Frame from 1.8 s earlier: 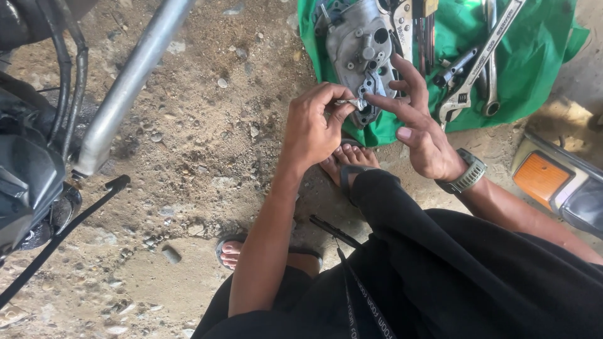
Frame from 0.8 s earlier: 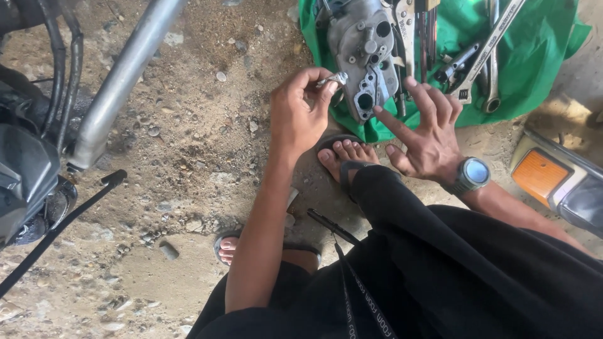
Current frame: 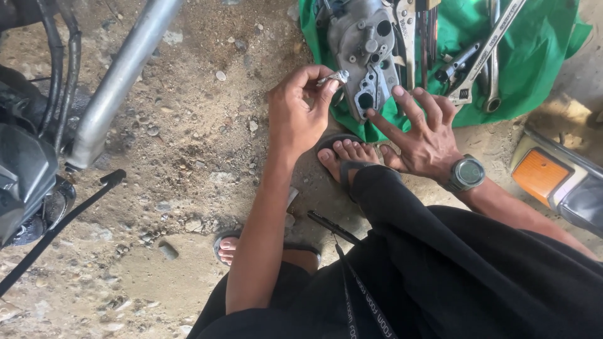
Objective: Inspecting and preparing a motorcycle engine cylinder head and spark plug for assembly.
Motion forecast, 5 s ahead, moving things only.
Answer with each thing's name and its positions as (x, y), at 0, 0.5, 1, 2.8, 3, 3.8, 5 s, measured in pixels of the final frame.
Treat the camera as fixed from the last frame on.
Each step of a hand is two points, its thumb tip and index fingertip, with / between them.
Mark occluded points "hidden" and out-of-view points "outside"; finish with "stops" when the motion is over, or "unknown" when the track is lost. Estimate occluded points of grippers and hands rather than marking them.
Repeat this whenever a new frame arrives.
small crumpled sealant tube: (335, 78) (335, 77) (334, 76) (322, 63) (309, 59) (300, 54) (331, 75)
left hand: (333, 83)/(331, 77) (332, 82)/(330, 77) (334, 82)/(331, 77) (323, 74)/(320, 63) (310, 66)/(307, 57) (310, 64)/(311, 47) (361, 88)/(334, 63)
right hand: (380, 146)/(366, 113) (386, 140)/(372, 106) (387, 126)/(376, 89) outside unknown

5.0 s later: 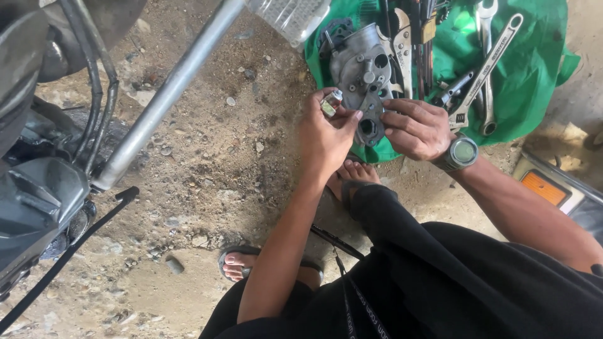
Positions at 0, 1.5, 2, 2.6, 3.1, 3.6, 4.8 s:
small crumpled sealant tube: (331, 103) (328, 82) (329, 81) (329, 81) (327, 79) (321, 77) (315, 83)
left hand: (358, 115)/(333, 92) (366, 99)/(326, 70) (366, 98)/(326, 70) (367, 96)/(326, 69) (365, 96)/(322, 68) (365, 96)/(315, 69) (367, 104)/(310, 71)
right hand: (387, 130)/(383, 130) (405, 115)/(396, 99) (397, 106)/(387, 89) (388, 109)/(389, 104) (401, 103)/(389, 81) (402, 105)/(393, 99) (393, 138)/(387, 138)

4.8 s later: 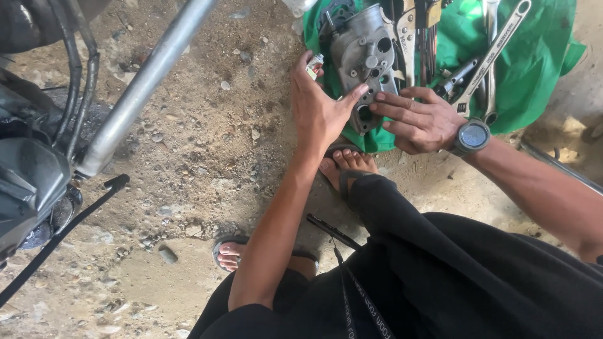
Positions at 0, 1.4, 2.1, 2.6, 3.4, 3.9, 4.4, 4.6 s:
small crumpled sealant tube: (314, 66) (317, 28) outside stops
grey cast metal engine housing: (365, 62) (361, 60) (361, 60) (362, 47) (364, 54) (367, 57) (369, 62) (370, 63)
left hand: (367, 89)/(308, 53) (317, 39)/(315, 21) (347, 40)/(343, 32) (374, 71)/(371, 71) (376, 80)/(370, 76) (368, 88)/(368, 79) (366, 93)/(370, 86) (363, 96)/(368, 87)
right hand: (394, 125)/(388, 125) (396, 111)/(405, 86) (395, 65)/(401, 45) (375, 67)/(398, 41) (389, 78)/(397, 68) (403, 99)/(392, 99) (401, 117)/(391, 116) (402, 120)/(393, 119)

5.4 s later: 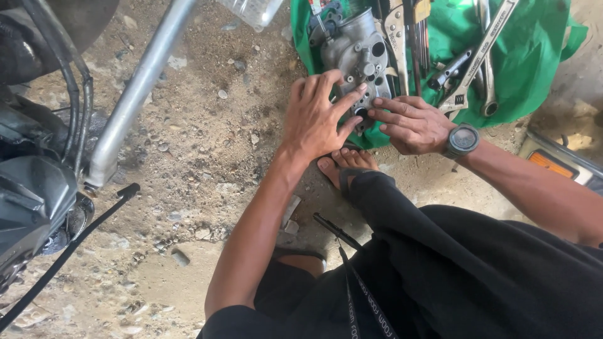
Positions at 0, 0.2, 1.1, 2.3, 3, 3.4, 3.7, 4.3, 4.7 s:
small crumpled sealant tube: (318, 5) (318, 5) (318, 5) (314, 39) (324, 78) (333, 78) (335, 82) (311, 80) (331, 92)
left hand: (357, 114)/(360, 87) (357, 111)/(361, 84) (347, 70)/(347, 64) (315, 48)/(312, 37) (326, 85)/(323, 80) (335, 86)/(331, 79) (337, 87)/(335, 78) (317, 90)/(313, 81) (335, 97)/(326, 92)
right hand: (392, 126)/(380, 125) (391, 129)/(379, 125) (391, 114)/(376, 109) (382, 111)/(373, 106) (384, 114)/(365, 109) (387, 110)/(364, 106) (395, 104)/(378, 90) (411, 41)/(429, 4) outside

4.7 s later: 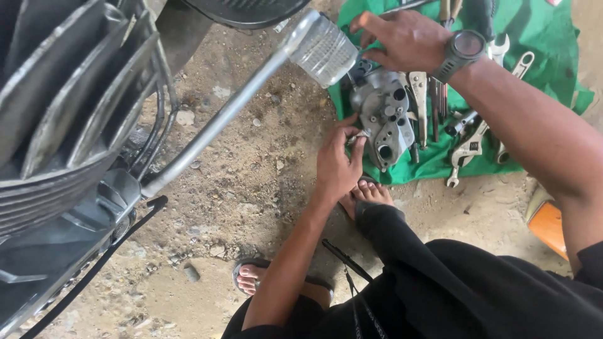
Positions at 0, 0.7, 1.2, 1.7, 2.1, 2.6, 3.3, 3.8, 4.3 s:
small crumpled sealant tube: (360, 136) (361, 135) (350, 123) (351, 72) hidden hidden hidden (347, 126) (352, 142)
dark grey gasket: (363, 68) (370, 62) (378, 29) (377, 58) (404, 86) (396, 148) stops
left hand: (364, 141)/(355, 135) (363, 143)/(357, 135) (354, 131)/(349, 125) (356, 88)/(354, 82) (334, 62)/(331, 58) (351, 52)/(346, 47) (336, 69)/(327, 68) (349, 131)/(348, 127) (356, 146)/(354, 140)
right hand: (369, 55)/(355, 28) (371, 51)/(361, 21) (397, 22)/(399, 14) (394, 64)/(413, 39) (423, 93)/(453, 72) (414, 159)/(435, 135) (419, 147)/(443, 131) (402, 148)/(419, 140) (405, 142)/(424, 136)

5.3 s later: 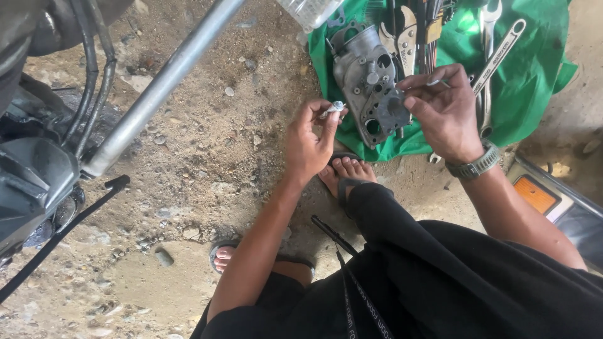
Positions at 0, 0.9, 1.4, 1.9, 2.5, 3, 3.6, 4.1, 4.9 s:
small crumpled sealant tube: (334, 108) (337, 106) (343, 110) (347, 110) (361, 93) (344, 96) (352, 116) (350, 120) (356, 127)
dark grey gasket: (391, 111) (379, 126) (374, 130) (376, 134) (377, 129) stops
left hand: (340, 117)/(334, 107) (338, 112)/(337, 106) (345, 116)/(343, 109) (350, 116)/(350, 109) (362, 99)/(359, 93) (347, 99)/(342, 93) (352, 120)/(349, 112) (351, 124)/(348, 117) (357, 129)/(355, 122)
right hand: (411, 102)/(436, 79) (407, 130)/(418, 147) (393, 134)/(401, 148) (411, 133)/(427, 131) (397, 135)/(427, 114) (389, 131)/(418, 113) (388, 129)/(412, 112) stops

